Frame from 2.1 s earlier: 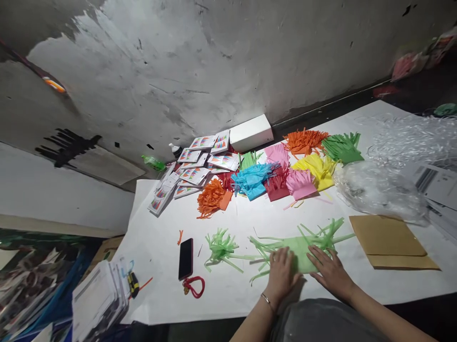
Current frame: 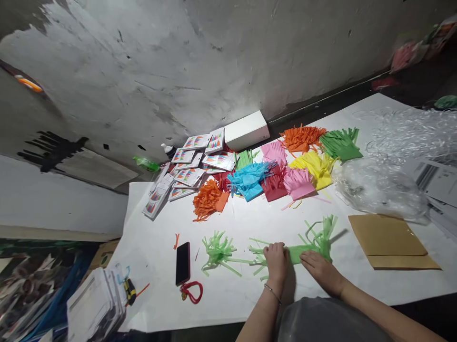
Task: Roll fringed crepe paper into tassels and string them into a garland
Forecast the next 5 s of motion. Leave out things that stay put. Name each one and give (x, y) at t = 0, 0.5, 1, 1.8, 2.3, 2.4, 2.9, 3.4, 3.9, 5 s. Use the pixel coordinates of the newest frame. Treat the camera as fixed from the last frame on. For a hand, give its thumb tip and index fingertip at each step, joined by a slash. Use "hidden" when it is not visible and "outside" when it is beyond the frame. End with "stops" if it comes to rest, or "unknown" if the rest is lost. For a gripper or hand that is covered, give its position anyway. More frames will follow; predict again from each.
light green fringed paper tassel: (296, 255) (301, 259) (296, 253) (296, 261) (302, 243) (307, 254) (301, 259) (300, 256) (297, 256) (294, 259)
left hand: (287, 251)/(287, 251) (290, 262)/(293, 263) (288, 263)/(294, 262) (291, 263)/(297, 265) (293, 248)/(300, 245) (297, 258)/(302, 255) (295, 268)/(299, 266) (286, 256)/(288, 261) (292, 258)/(290, 253) (286, 260)/(288, 260)
right hand: (306, 263)/(297, 262) (317, 253)/(307, 248) (327, 249)/(315, 239) (304, 261)/(293, 259) (321, 242)/(308, 237) (325, 249)/(313, 246) (317, 267)/(306, 265) (308, 246)/(311, 251) (305, 256)/(303, 260) (303, 252)/(302, 256)

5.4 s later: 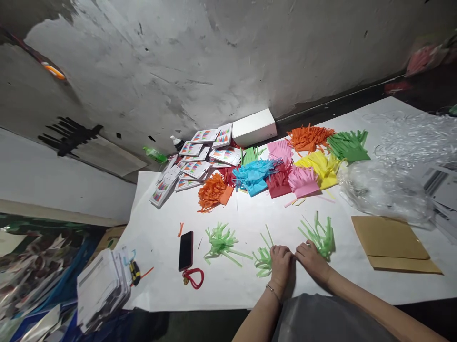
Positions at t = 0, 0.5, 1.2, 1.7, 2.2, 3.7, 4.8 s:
light green fringed paper tassel: (294, 256) (302, 259) (304, 258) (301, 256) (317, 269) (343, 242) (341, 255)
left hand: (294, 256)/(295, 257) (294, 259)/(294, 259) (296, 259)/(298, 261) (300, 254)/(303, 257) (320, 251)/(318, 257) (362, 194)/(366, 196) (340, 253)/(339, 263)
right hand: (298, 253)/(298, 257) (317, 256)/(315, 260) (318, 257)/(312, 258) (307, 254)/(304, 258) (320, 254)/(314, 250) (372, 231)/(359, 242) (342, 260)/(343, 275)

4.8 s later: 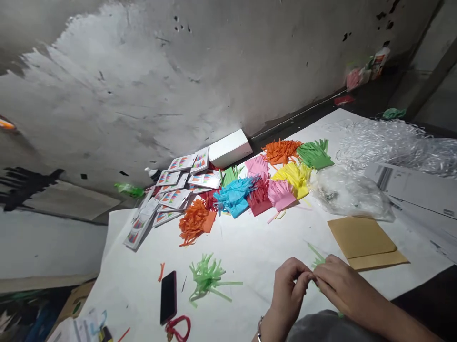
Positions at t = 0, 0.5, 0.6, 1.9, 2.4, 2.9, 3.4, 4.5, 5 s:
light green fringed paper tassel: (319, 269) (305, 294) (299, 291) (217, 280) stops
stack of pink fringed paper: (281, 195) (281, 195) (281, 195) (280, 219) (282, 259) (286, 280) (286, 282) (286, 287) (289, 286)
left hand: (310, 270)/(313, 281) (289, 289)/(287, 297) (281, 291)/(279, 299) (272, 216)/(278, 223) (271, 264)/(280, 279) (270, 276)/(282, 291) (274, 277)/(284, 292) (276, 277)/(287, 292) (279, 276)/(292, 293)
right hand: (315, 277)/(319, 292) (289, 296)/(292, 302) (284, 295)/(291, 308) (285, 205)/(276, 203) (277, 260)/(277, 265) (276, 277)/(276, 275) (286, 278)/(277, 285) (285, 274)/(276, 278) (285, 280)/(288, 287)

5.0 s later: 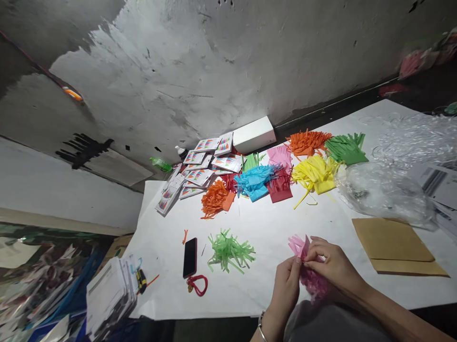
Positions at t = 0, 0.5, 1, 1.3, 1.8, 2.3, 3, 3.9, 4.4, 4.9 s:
stack of pink fringed paper: (308, 266) (313, 272) (313, 280) (312, 273) (279, 218) (291, 173) (292, 179) stops
pink fringed paper sheet: hidden hidden hidden hidden hidden (351, 237) (321, 232) (328, 251) (326, 243) (328, 250)
left hand: (300, 255)/(310, 273) (301, 263)/(305, 274) (301, 262)/(306, 259) (292, 256)/(299, 257) (254, 205)/(251, 204) (301, 189)/(303, 185) (321, 250)/(307, 238) (321, 248)/(307, 229) (297, 253)/(295, 246) (305, 230)/(325, 241)
right hand: (304, 260)/(307, 266) (310, 256)/(300, 250) (307, 254)/(302, 260) (312, 245)/(308, 249) unknown

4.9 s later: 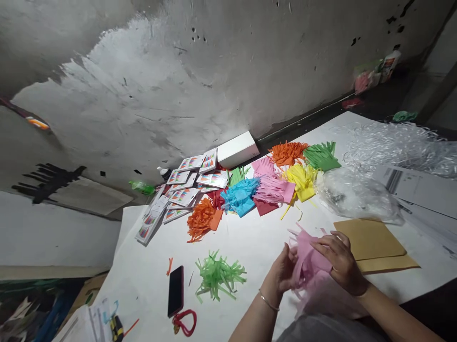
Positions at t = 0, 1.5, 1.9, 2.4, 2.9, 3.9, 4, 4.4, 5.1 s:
pink fringed paper sheet: (311, 261) (291, 265) stops
left hand: (288, 243)/(309, 252) (297, 292)/(298, 273) (292, 290)/(294, 289) (299, 294)/(295, 288) (294, 288)/(296, 288) (296, 290)/(296, 289) (296, 289)/(296, 289) (296, 290)/(296, 289) (290, 284)/(294, 285)
right hand: (328, 255)/(309, 243) (303, 276)/(295, 277) (308, 282)/(302, 285) (309, 279)/(310, 285) (304, 282)/(306, 287) (306, 280)/(306, 285) (307, 284)/(307, 286) (307, 281)/(307, 288) (307, 275)/(304, 279)

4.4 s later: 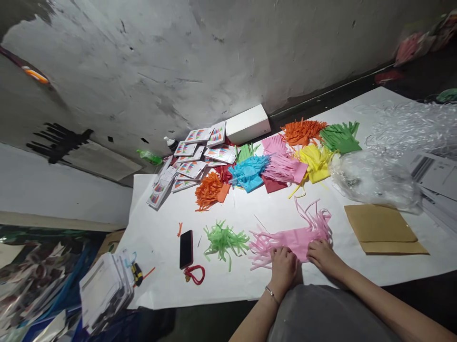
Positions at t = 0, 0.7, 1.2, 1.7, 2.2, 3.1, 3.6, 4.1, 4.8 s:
left hand: (297, 260)/(297, 259) (291, 254)/(295, 256) (285, 235)/(285, 240) (283, 234)/(283, 238) (283, 231)/(282, 234) (270, 239)/(273, 232) (287, 236)/(289, 238) (287, 230)/(285, 233) (291, 237)/(293, 237)
right hand: (308, 254)/(308, 259) (309, 249)/(306, 252) (299, 233)/(303, 231) (300, 232)/(305, 231) (303, 240)/(298, 242) (307, 236)/(305, 238) (308, 232)/(307, 235) (302, 233)/(298, 236) (303, 234)/(299, 237)

